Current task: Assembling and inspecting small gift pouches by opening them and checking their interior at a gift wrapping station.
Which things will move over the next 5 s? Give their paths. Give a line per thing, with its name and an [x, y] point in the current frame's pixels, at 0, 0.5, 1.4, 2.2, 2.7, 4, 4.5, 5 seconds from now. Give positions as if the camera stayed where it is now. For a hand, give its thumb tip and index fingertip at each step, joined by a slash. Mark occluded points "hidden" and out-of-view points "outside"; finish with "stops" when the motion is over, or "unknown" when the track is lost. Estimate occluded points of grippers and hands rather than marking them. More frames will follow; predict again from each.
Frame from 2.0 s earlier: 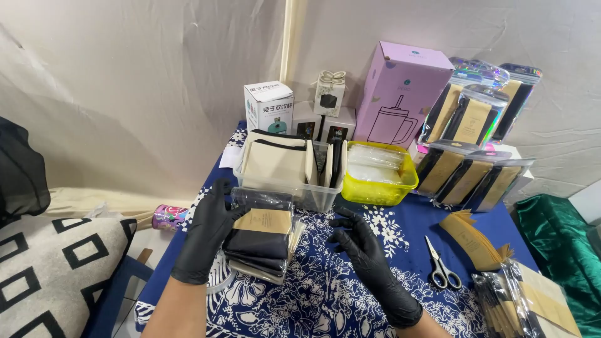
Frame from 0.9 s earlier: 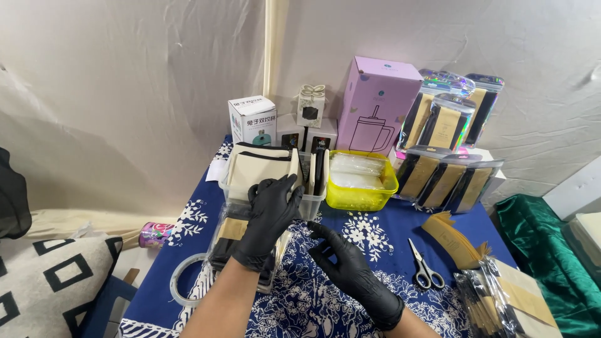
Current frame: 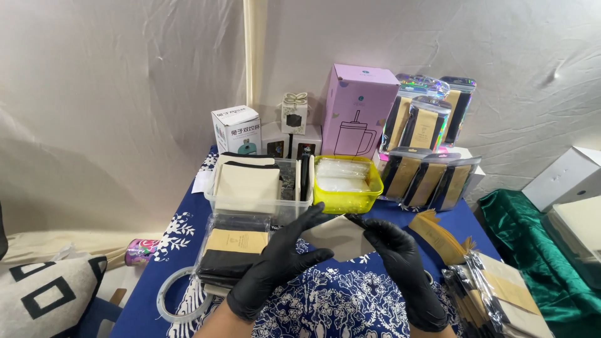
cream pouch with black zipper: [338, 238] [338, 246] [338, 246] [344, 231] [337, 251] [339, 258] [338, 263] [332, 258]
black-handled scissors: [428, 276] [428, 276] [428, 276] [428, 276] [428, 276] [409, 262] [404, 258] [348, 264]
left hand: [331, 257]/[322, 203] [328, 252]/[337, 233] [336, 253]/[333, 232] [342, 265]/[346, 243] [342, 256]/[340, 226] [326, 238]/[327, 245] [317, 243]/[335, 230] [317, 243]/[322, 237]
right hand: [368, 236]/[367, 224] [345, 246]/[347, 234] [341, 248]/[343, 236] [380, 222]/[376, 216] [348, 249]/[348, 237] [412, 275]/[417, 271] [405, 268]/[409, 266] [358, 287]/[347, 259]

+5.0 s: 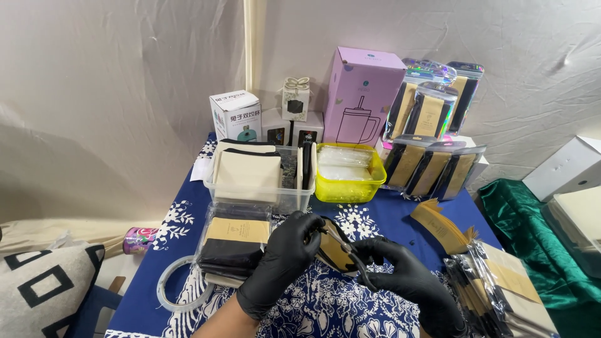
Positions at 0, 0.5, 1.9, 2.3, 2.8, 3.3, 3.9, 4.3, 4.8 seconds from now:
cream pouch with black zipper: [335, 249] [332, 237] [338, 239] [338, 238] [338, 238] [339, 239] [333, 240] [338, 230] [336, 230]
black-handled scissors: [352, 255] [353, 245] [354, 245] [353, 245] [357, 241] [355, 244] [355, 245] [363, 236] [339, 248]
left hand: [320, 234]/[324, 227] [318, 222]/[320, 223] [324, 225]/[329, 224] [324, 226]/[328, 223] [325, 225]/[330, 223] [325, 226]/[329, 223] [319, 220]/[326, 219] [318, 219]/[323, 217] [322, 232]/[320, 221]
right hand: [361, 278]/[350, 250] [358, 270]/[355, 235] [368, 266]/[359, 239] [360, 263]/[355, 232] [368, 260]/[362, 234] [365, 262]/[357, 236] [364, 264]/[357, 234] [359, 262]/[359, 236] [340, 271]/[335, 253]

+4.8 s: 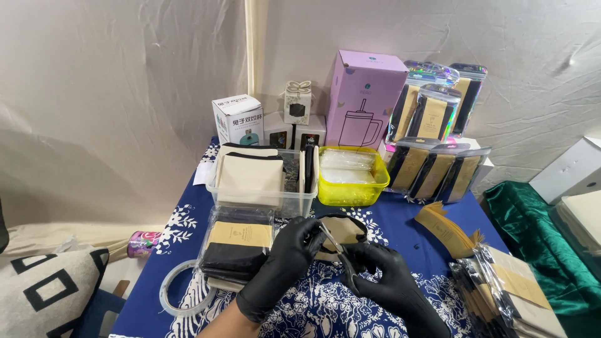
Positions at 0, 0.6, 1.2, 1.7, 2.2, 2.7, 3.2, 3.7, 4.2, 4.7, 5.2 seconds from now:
cream pouch with black zipper: [340, 235] [346, 227] [347, 227] [347, 229] [347, 229] [352, 224] [346, 232] [347, 242] [345, 273] [342, 283] [331, 265]
black-handled scissors: [341, 253] [341, 246] [342, 244] [344, 244] [343, 243] [405, 228] [389, 238] [382, 242] [387, 243] [380, 236] [362, 249]
left hand: [325, 237]/[324, 225] [319, 222]/[325, 219] [321, 224]/[327, 218] [322, 224]/[330, 219] [322, 224]/[330, 220] [338, 241]/[344, 236] [337, 247]/[332, 218] [344, 250]/[344, 220] [336, 253]/[343, 237] [343, 258]/[346, 251] [318, 230]/[323, 230]
right hand: [343, 276]/[338, 258] [346, 266]/[349, 242] [354, 264]/[351, 237] [353, 264]/[351, 239] [352, 264]/[350, 241] [383, 234]/[395, 216] [366, 242]/[379, 218] [364, 250]/[372, 226] [359, 256]/[366, 229] [355, 254]/[357, 229] [364, 258]/[363, 239]

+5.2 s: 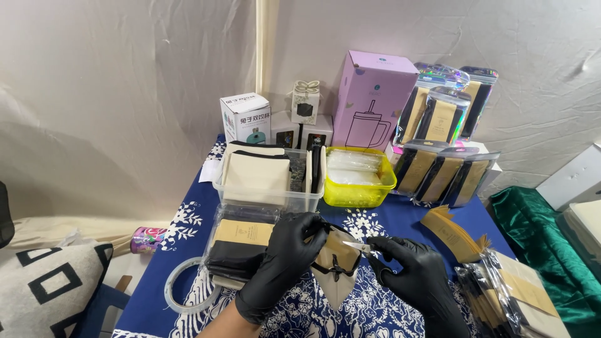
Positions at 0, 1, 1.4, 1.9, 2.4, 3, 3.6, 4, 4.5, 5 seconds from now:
cream pouch with black zipper: [336, 266] [343, 288] stops
left hand: [324, 229]/[329, 230] [336, 242]/[339, 249] [338, 243]/[346, 246] [338, 243]/[344, 246] [337, 245]/[340, 246] [339, 244]/[346, 249] [339, 242]/[344, 245] [341, 245]/[347, 247] [340, 246]/[345, 248] [340, 246]/[343, 250]
right hand: [370, 259]/[370, 240] [369, 259]/[368, 244] [369, 261]/[366, 247] [370, 260]/[368, 247] [365, 263]/[365, 248] [367, 265]/[365, 252] [373, 269]/[370, 254] [369, 262]/[369, 256] stops

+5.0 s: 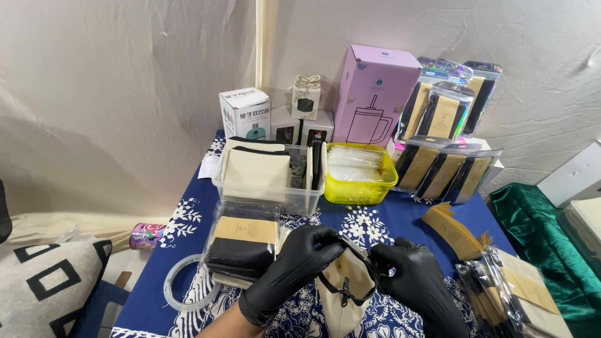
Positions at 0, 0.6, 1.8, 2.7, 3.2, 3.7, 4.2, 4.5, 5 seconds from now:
cream pouch with black zipper: [346, 290] [345, 289] [343, 285] [343, 285] [343, 286] [342, 287] [346, 278] [343, 276] [368, 253]
black-handled scissors: [365, 255] [366, 256] [371, 253] [366, 258] [366, 258] [368, 256] [390, 251] [382, 254] hidden
left hand: [341, 245]/[344, 249] [341, 246]/[344, 250] [339, 243]/[342, 245] [339, 244]/[342, 248] [339, 244]/[342, 248] [340, 245]/[343, 248] [339, 242]/[348, 222] [339, 241]/[348, 222] [336, 229]/[331, 194]
right hand: [370, 268]/[367, 258] [375, 271]/[367, 256] [370, 262]/[373, 254] [375, 270]/[368, 257] [378, 274]/[368, 261] [370, 267]/[369, 262] [392, 274]/[389, 259] [388, 260]/[389, 260] [392, 242]/[392, 227]

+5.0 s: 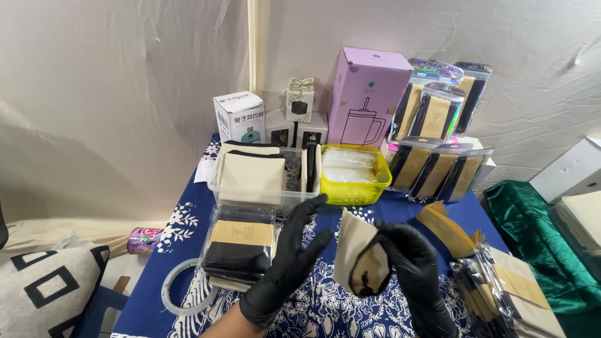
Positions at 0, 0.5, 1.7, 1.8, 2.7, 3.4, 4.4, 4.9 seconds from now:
cream pouch with black zipper: [362, 253] [351, 253] [365, 269] [365, 261] [361, 237] [366, 264] [352, 276] [343, 287]
left hand: [329, 230]/[324, 196] [320, 218]/[340, 214] [343, 255]/[354, 230] [339, 246]/[354, 230] [340, 247]/[347, 227] [339, 242]/[331, 199] [354, 263]/[366, 252] [344, 249]/[348, 246]
right hand: [385, 242]/[385, 227] [380, 268]/[365, 232] [384, 271]/[352, 248] [384, 261]/[357, 240] [390, 235]/[377, 228] [386, 248]/[381, 236] [366, 253]/[351, 245] [362, 251]/[356, 239]

